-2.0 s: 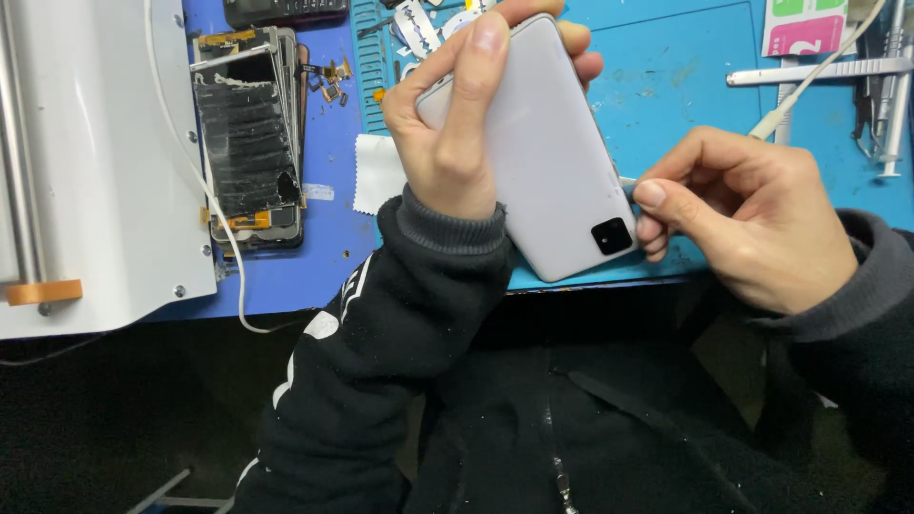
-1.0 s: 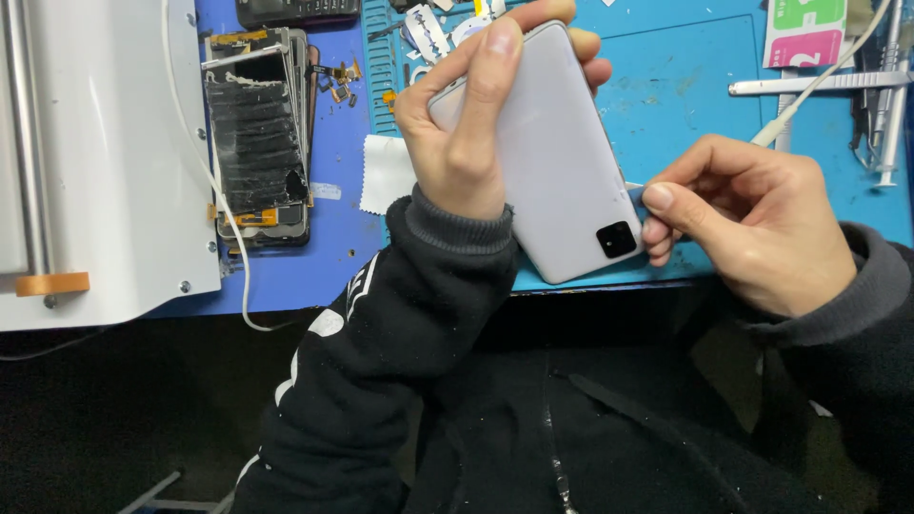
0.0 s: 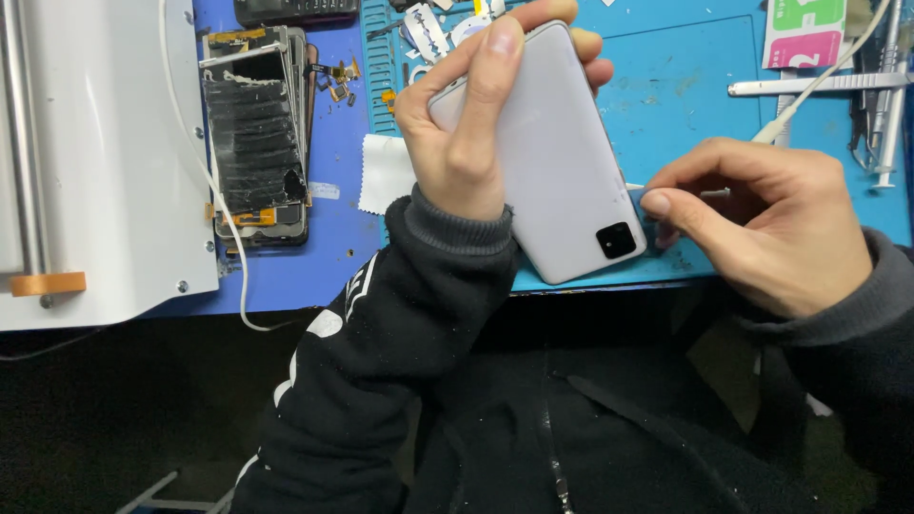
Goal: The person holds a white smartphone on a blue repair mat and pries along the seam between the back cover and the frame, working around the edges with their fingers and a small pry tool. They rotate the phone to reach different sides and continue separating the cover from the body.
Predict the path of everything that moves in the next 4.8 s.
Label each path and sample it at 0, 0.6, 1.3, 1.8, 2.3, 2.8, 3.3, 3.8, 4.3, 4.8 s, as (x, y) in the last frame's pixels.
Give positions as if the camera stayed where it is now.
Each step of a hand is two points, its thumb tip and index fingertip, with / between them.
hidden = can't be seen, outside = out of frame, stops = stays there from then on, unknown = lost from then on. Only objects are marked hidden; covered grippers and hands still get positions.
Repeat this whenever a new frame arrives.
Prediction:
right hand: (656, 206)/(653, 193) (652, 194)/(651, 189) (661, 202)/(659, 198) (645, 195)/(642, 185) (654, 193)/(654, 182) (656, 187)/(655, 186) (648, 191)/(648, 186) (657, 188)/(654, 190) (647, 189)/(646, 184) (659, 202)/(652, 196)

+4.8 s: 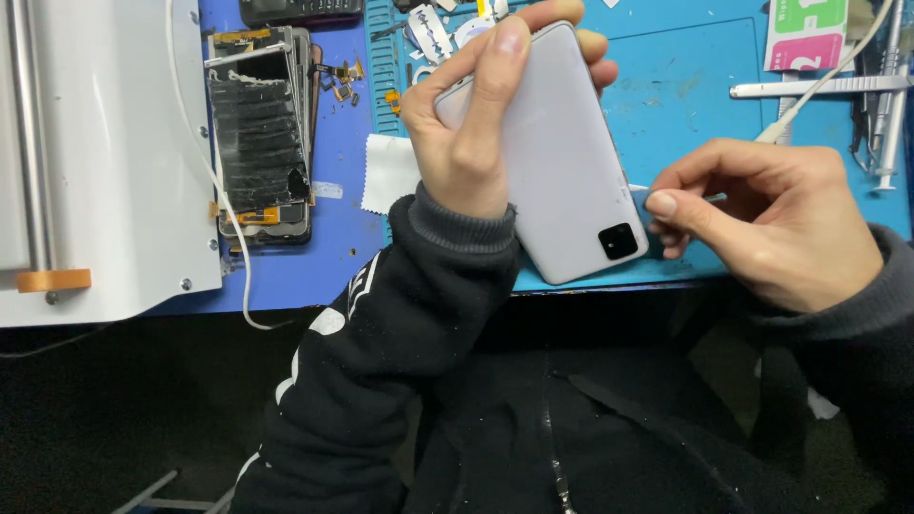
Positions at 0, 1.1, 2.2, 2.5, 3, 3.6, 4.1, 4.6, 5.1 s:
white smartphone: (551, 154) (552, 151) (564, 143) (571, 143) (568, 129) (569, 145) (565, 156) (573, 125) (597, 129)
thin blue plastic pry tool: (648, 203) (646, 201) (661, 187) stops
left hand: (504, 37)/(562, 31) (507, 35)/(567, 26) (508, 7)/outside (524, 22)/(561, 4) (520, 4)/outside (521, 28)/outside (530, 28)/outside (513, 24)/outside (548, 50)/outside
right hand: (662, 204)/(655, 198) (653, 200)/(648, 193) outside/(846, 151) outside/(840, 472) (806, 201)/(787, 234) (790, 131)/(773, 182) (748, 143)/(751, 181) outside (880, 88)/(908, 73)

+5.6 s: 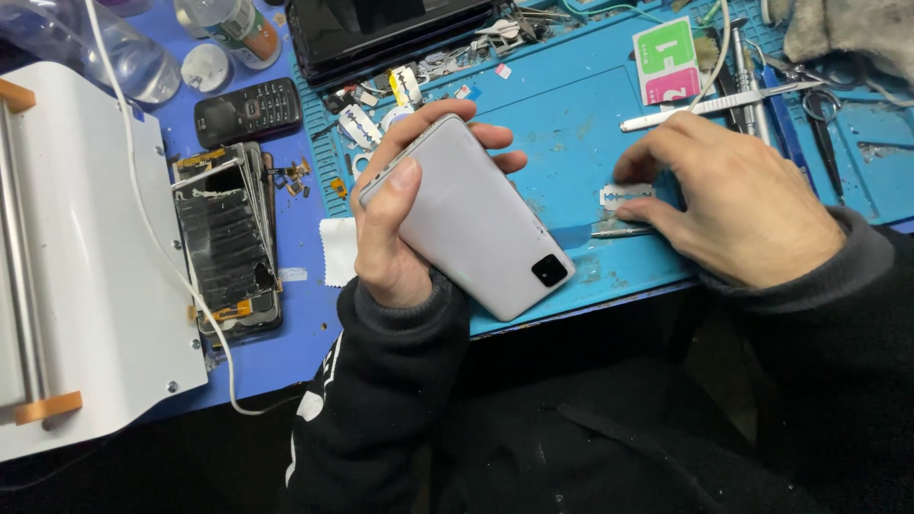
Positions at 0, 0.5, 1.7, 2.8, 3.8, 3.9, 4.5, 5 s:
thin blue plastic pry tool: (571, 234) (571, 234) (571, 242) (543, 145) (515, 134) stops
double-edge razor blade: (627, 196) (627, 199) (620, 168) stops
left hand: (404, 171)/(461, 112) (403, 173)/(464, 113) (395, 160)/(460, 117) (337, 164)/(456, 117) (377, 179)/(471, 122) (378, 177)/(470, 121) (383, 166)/(476, 122) (400, 161)/(477, 125)
right hand: (622, 215)/(630, 188) (619, 211)/(634, 181) (574, 248)/(560, 231) (556, 147)/(559, 134) (511, 130)/(514, 122) (514, 132)/(517, 124) (513, 133)/(518, 133) (507, 127)/(513, 119)

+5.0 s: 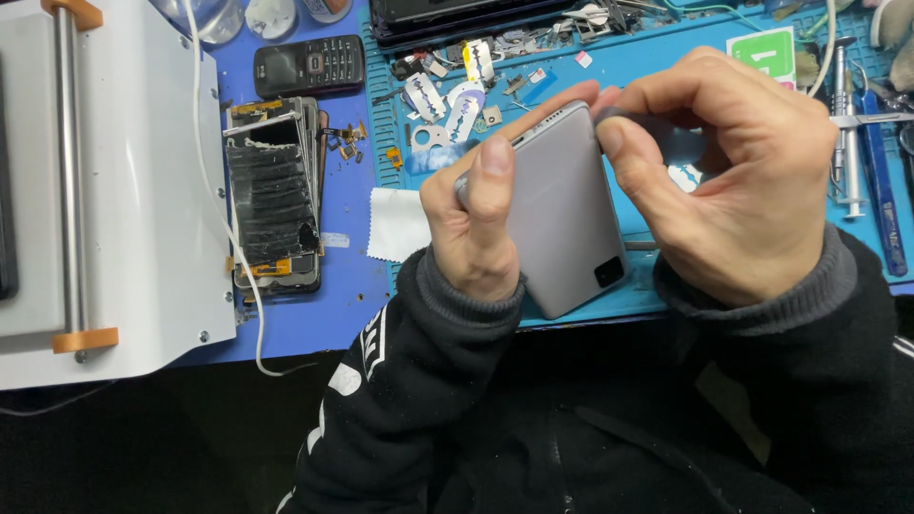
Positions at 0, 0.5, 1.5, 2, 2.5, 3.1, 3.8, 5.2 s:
thin blue plastic pry tool: (611, 120) (614, 116) (615, 109) (623, 126) (622, 119) (614, 114) (641, 106) (642, 125)
left hand: (499, 138)/(573, 110) (503, 142)/(577, 119) (507, 146)/(585, 123) (496, 145)/(581, 120) (502, 144)/(586, 118) (506, 150)/(580, 111) (520, 149)/(596, 135) (513, 141)/(599, 130)
right hand: (613, 117)/(621, 109) (614, 119)/(620, 109) (642, 117)/(642, 110) (633, 128)/(641, 115) (634, 118)/(639, 129) (649, 136)/(640, 113) (648, 103)/(645, 97) (641, 127)/(646, 122)

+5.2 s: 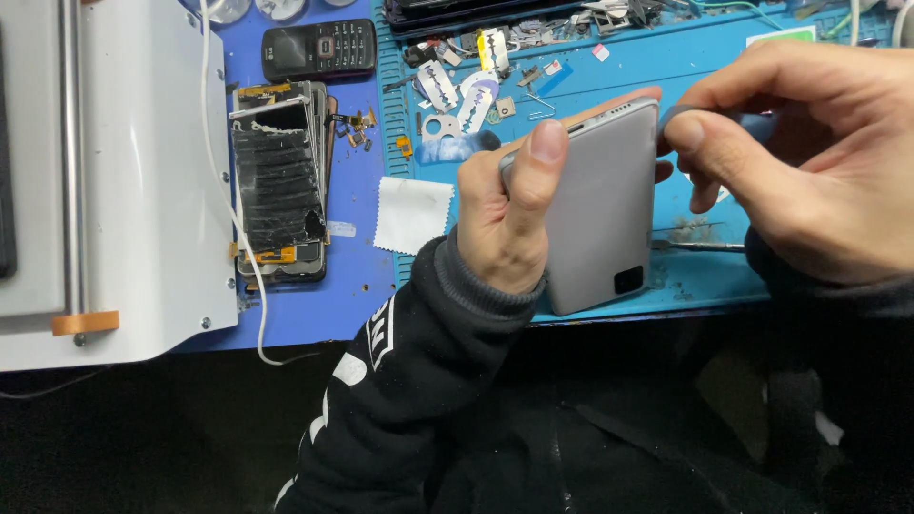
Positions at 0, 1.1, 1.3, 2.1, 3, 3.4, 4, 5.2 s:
white smartphone: (594, 208) (607, 210) (612, 210) (615, 215) (641, 197) (730, 180) (461, 109) (405, 135)
thin blue plastic pry tool: (676, 119) (677, 106) (674, 106) (666, 108) hidden hidden hidden (534, 231)
left hand: (548, 129)/(630, 122) (579, 130)/(651, 126) (581, 131)/(651, 129) (522, 128)/(667, 135) (549, 146)/(668, 141) (660, 191)/(649, 91) (328, 166)/(444, 9) (299, 188)/(382, 56)
right hand: (675, 121)/(680, 116) (694, 104)/(680, 86) (690, 108)/(689, 88) (659, 66)/(675, 97) (764, 128)/(729, 98) (853, 167)/(855, 130) (567, 209)/(547, 178) (543, 218)/(532, 237)

